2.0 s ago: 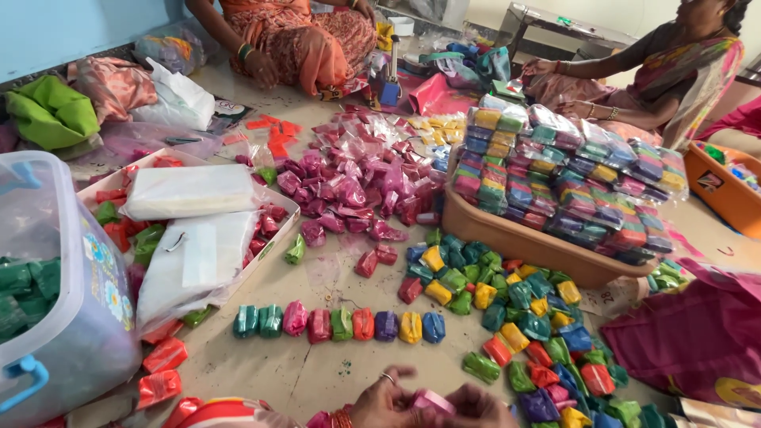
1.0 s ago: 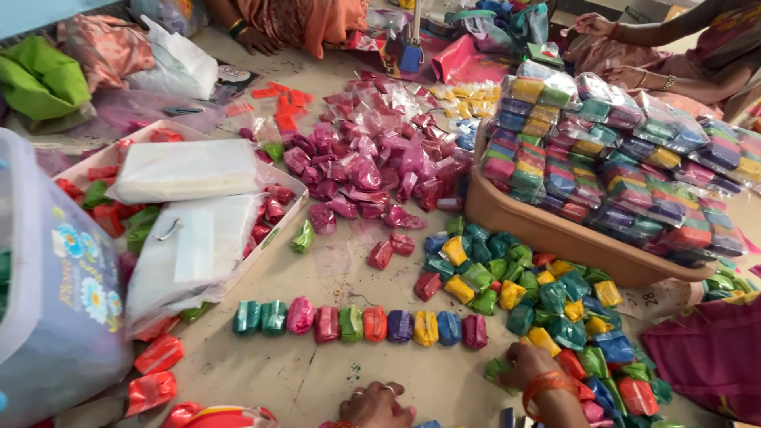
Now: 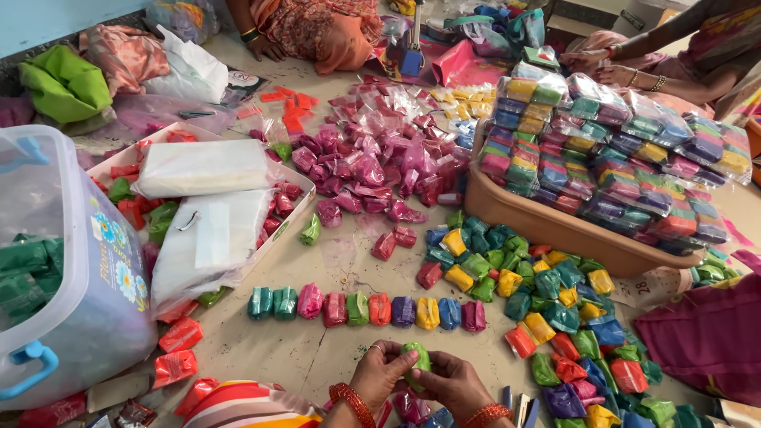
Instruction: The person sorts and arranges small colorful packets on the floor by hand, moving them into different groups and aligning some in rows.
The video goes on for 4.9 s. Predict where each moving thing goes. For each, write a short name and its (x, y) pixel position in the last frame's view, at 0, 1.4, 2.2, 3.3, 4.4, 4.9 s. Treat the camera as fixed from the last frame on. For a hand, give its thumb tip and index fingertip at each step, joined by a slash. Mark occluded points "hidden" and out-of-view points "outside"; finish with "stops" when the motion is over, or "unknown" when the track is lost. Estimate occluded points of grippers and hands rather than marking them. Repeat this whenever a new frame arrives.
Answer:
light green packet: (416, 364) (363, 338) stops
orange-red packet: (175, 367) hidden (385, 373) (423, 379) stops
left hand: (414, 350)/(409, 351) (336, 326)/(334, 321) (388, 365)/(379, 352) (423, 383)/(404, 376) (421, 379)/(409, 377) (418, 378)/(410, 377)
right hand: (418, 370)/(413, 358) (405, 352)/(408, 360) (427, 382)/(420, 372) (437, 377)/(437, 374) (438, 383)/(453, 356) (436, 384)/(436, 382)

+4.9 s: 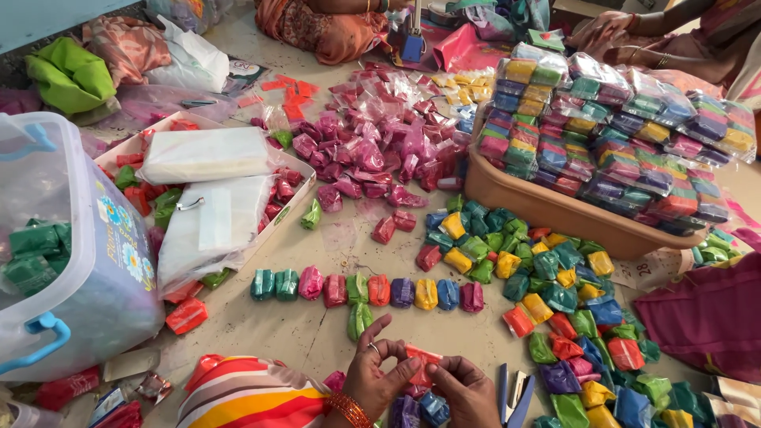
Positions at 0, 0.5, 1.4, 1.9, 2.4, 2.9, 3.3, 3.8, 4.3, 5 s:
orange-red packet: (422, 364) (419, 369) (422, 373) (417, 377) (418, 376) (415, 372) (403, 330) (383, 317) stops
dark purple packet: (559, 378) (559, 378) (559, 378) (559, 378) (559, 378) (559, 378) (559, 378) (559, 378) (528, 364) (490, 345)
left hand: (416, 361)/(408, 361) (411, 372)/(398, 368) (411, 368)/(411, 373) (407, 377)/(400, 376) (406, 353)/(402, 353) (413, 372)/(409, 357) (367, 319)/(358, 310) (340, 313)/(351, 315) (330, 314)/(329, 315) (379, 317)/(371, 311)
right hand: (435, 369)/(436, 367) (452, 355)/(442, 351) (437, 367)/(426, 350) (425, 378)/(420, 358) (433, 370)/(424, 355) (429, 374)/(425, 352) (410, 330)/(415, 324) (391, 325)/(403, 331) (494, 319)/(501, 315) (508, 346)/(506, 339)

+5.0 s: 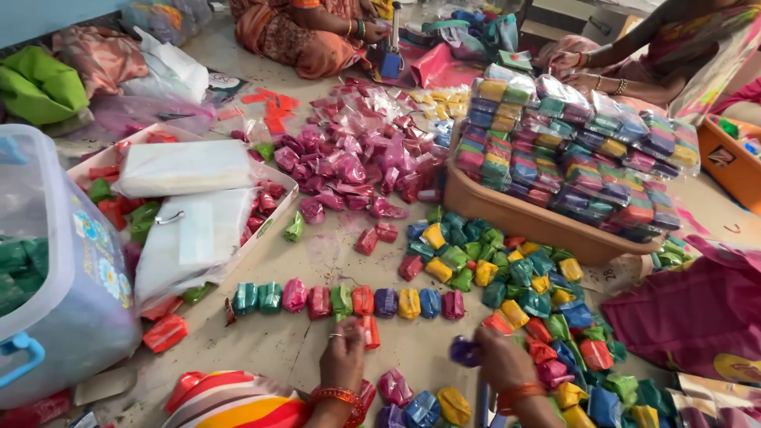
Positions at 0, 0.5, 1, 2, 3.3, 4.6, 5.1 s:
dark purple packet: (465, 351) (412, 353) (412, 360) (422, 330) (406, 345) stops
left hand: (358, 327)/(350, 322) (406, 366)/(397, 354) (405, 365)/(396, 359) (391, 350)/(385, 344) (395, 345)/(389, 342) (392, 347)/(394, 344) (403, 350)/(405, 346)
right hand: (482, 351)/(480, 344) (423, 348)/(426, 344) (429, 362)/(419, 348) (440, 338)/(433, 326) (420, 356)/(427, 353) (420, 360)/(423, 352) (421, 353)/(422, 331)

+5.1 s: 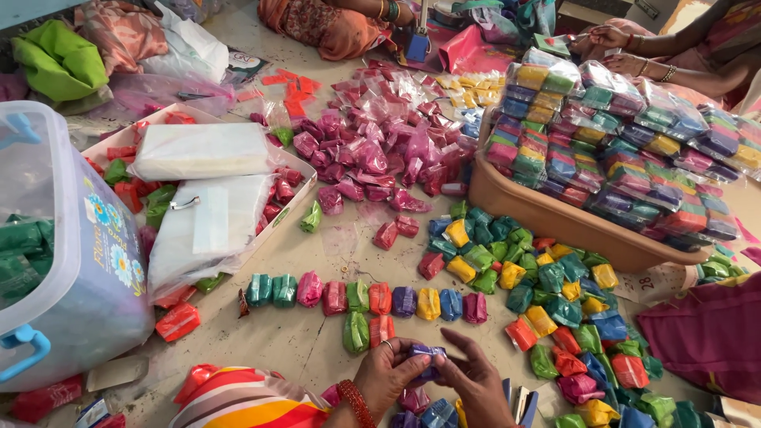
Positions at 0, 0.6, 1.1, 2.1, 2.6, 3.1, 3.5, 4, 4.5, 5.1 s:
dark purple packet: (427, 360) (418, 356) (411, 339) (409, 331) (409, 331) (409, 331) (404, 326) (407, 350) (405, 359) (417, 357)
yellow packet: (461, 269) (461, 269) (461, 269) (460, 330) (453, 354) (443, 334) (430, 326) stops
left hand: (422, 355)/(424, 350) (413, 353)/(402, 338) (376, 326)/(355, 324) (383, 323)/(363, 312) (396, 337)/(393, 330) (402, 342)/(399, 334) (385, 335)/(380, 320) (395, 321)/(416, 332) (399, 327)/(422, 337) (415, 336)/(423, 344)
right hand: (441, 360)/(442, 335) (430, 358)/(427, 346) (427, 344)/(432, 347) (459, 344)/(473, 325) (468, 351)/(472, 343) (449, 336)/(455, 336) (409, 331)/(420, 333) (424, 360)/(426, 351) (423, 372)/(419, 341) (438, 350)/(432, 335)

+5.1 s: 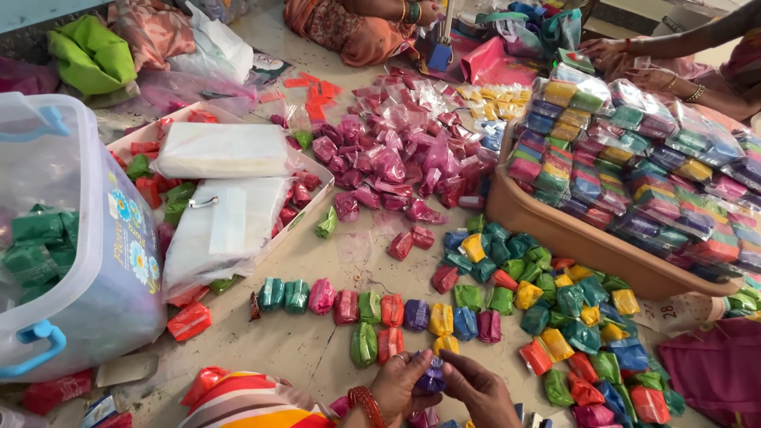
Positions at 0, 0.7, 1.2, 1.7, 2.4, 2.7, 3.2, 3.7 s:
dark purple packet: (430, 376) (416, 354) (417, 338) stops
blue packet: (629, 358) (629, 358) (629, 358) (629, 358) (527, 325) (448, 363) (446, 368) (442, 394)
left hand: (426, 352)/(434, 360) (381, 319)/(361, 318) (369, 319)/(368, 319) (371, 323)/(353, 316) (410, 349)/(416, 354) (449, 372)/(452, 357) (448, 385)/(442, 365) (443, 411)/(429, 376)
right hand: (449, 368)/(443, 351) (430, 359)/(436, 358) (430, 358)/(432, 360) (584, 318)/(584, 313) (524, 345)/(535, 309) (450, 394)/(460, 350) (460, 376)/(455, 349) (455, 408)/(450, 395)

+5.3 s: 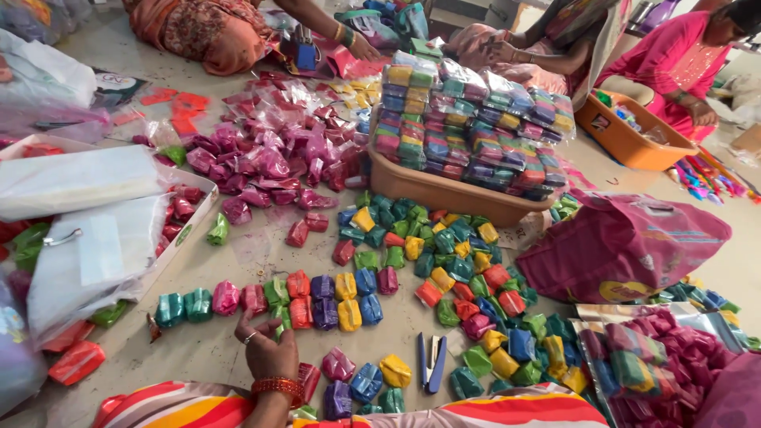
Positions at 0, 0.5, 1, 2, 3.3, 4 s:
magenta packet: hidden hidden hidden (344, 346) (395, 311) (395, 311)
bright pink packet: (478, 326) (478, 326) (478, 326) (478, 326) (476, 328) (396, 357)
left hand: (287, 330)/(252, 311) (274, 330)/(234, 321) (318, 336)/(325, 333) (335, 340)/(344, 326) (327, 344)/(328, 340) (344, 354)/(340, 345)

